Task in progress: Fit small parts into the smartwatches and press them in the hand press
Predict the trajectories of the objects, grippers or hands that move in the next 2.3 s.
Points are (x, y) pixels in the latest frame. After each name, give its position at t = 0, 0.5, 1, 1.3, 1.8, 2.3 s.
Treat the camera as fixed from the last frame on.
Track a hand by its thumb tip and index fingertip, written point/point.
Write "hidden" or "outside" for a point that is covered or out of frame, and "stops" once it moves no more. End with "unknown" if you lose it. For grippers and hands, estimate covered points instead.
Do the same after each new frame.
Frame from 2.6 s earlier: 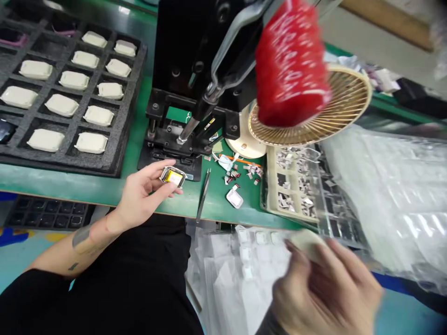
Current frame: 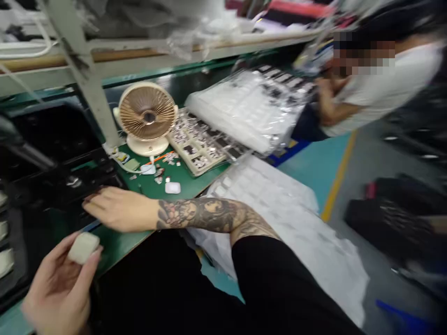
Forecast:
beige smartwatch case: (104, 232) (107, 233) (112, 229) (126, 215) (114, 214) (124, 217)
right hand: (95, 215)/(84, 209) (187, 142)/(181, 142) (183, 136)/(175, 138) (190, 134)/(184, 133) (132, 202)/(124, 208) (124, 220)/(123, 197)

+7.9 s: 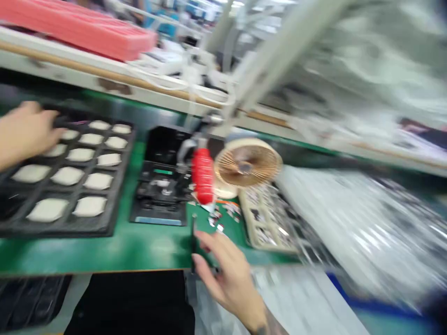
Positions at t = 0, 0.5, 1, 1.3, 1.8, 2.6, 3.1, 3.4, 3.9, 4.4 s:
purple smartwatch case: hidden hidden (170, 247) (207, 251) (205, 252) (205, 251) (207, 253) (207, 254) (205, 253) (203, 244)
black tweezers: (194, 240) (200, 231) (223, 246) (266, 281) (247, 277) (246, 282) (248, 281) (241, 265) (244, 274) (251, 272)
right hand: (198, 256)/(194, 238) (199, 250)/(190, 238) (222, 247)/(218, 241) (253, 272)/(256, 262) (233, 265)/(235, 258) (227, 270)/(232, 262) (233, 271)/(237, 263) (238, 265)/(232, 259) (232, 264)/(230, 256) (240, 266)/(239, 257)

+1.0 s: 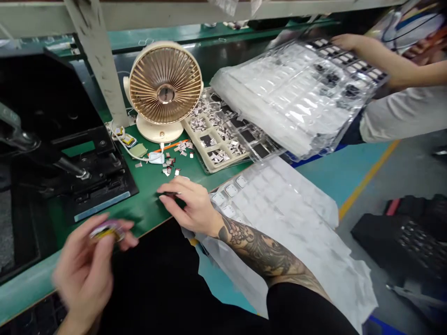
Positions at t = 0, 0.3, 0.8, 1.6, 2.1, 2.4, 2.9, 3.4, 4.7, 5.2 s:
purple smartwatch case: (106, 233) (163, 205) (161, 207) (162, 206) (164, 206) (163, 207) (161, 208) (153, 202) hidden hidden
black tweezers: (170, 194) (214, 202) (200, 207) (201, 211) (204, 208) (197, 198) (201, 204) (206, 199) (155, 192) (155, 192)
left hand: (118, 224)/(113, 205) (169, 203)/(163, 182) (168, 208)/(166, 188) (168, 211)/(166, 188) (170, 211)/(167, 187) (169, 211)/(167, 187) (166, 212)/(166, 187) (159, 206)/(155, 184) unknown
right hand: (168, 196)/(160, 193) (203, 200)/(201, 191) (187, 204)/(183, 199) (184, 210)/(181, 204) (189, 208)/(186, 202) (190, 202)/(184, 199) (186, 203)/(182, 198) (192, 201)/(191, 193) (229, 189)/(226, 177) (347, 119)/(356, 117)

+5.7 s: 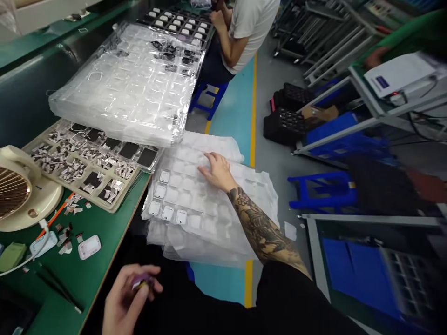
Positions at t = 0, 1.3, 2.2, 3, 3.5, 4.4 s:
purple smartwatch case: hidden (128, 252) outside outside outside outside
small purple watch cover: hidden (215, 161) (114, 204) (88, 255) (97, 228) (103, 219)
right hand: (200, 164)/(203, 155) (212, 166)/(213, 160) (87, 234)/(77, 240) outside/(10, 328) (21, 316)/(15, 316) outside

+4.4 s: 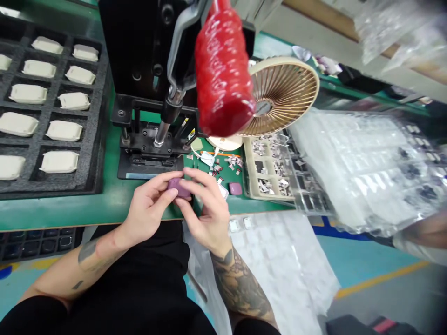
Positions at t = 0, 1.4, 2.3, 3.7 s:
purple smartwatch case: (180, 188) (177, 194) (178, 197) (187, 206)
left hand: (179, 190)/(184, 173) (179, 197)/(177, 189) (183, 202)/(175, 186) (189, 209)/(192, 192)
right hand: (181, 197)/(181, 180) (240, 169)/(233, 164) (351, 197)/(357, 185) (290, 183)/(288, 184)

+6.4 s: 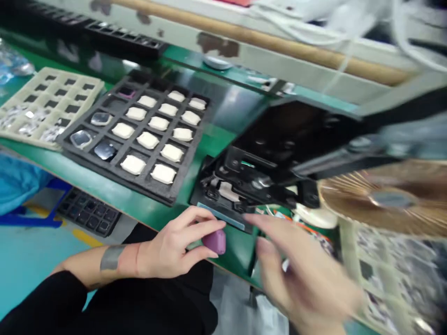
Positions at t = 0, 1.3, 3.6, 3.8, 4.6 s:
beige smartwatch case: (228, 193) (251, 235) hidden hidden hidden
purple smartwatch case: (214, 241) (233, 197) hidden hidden hidden
purple smartwatch case: (126, 93) (126, 93) (201, 242) (232, 235) (230, 236)
black tweezers: (254, 253) hidden (296, 278) (297, 276) (291, 279)
left hand: (214, 252)/(227, 224) (219, 196)/(220, 194) (205, 247)/(218, 230) (235, 245)/(238, 227) (236, 243)/(239, 225)

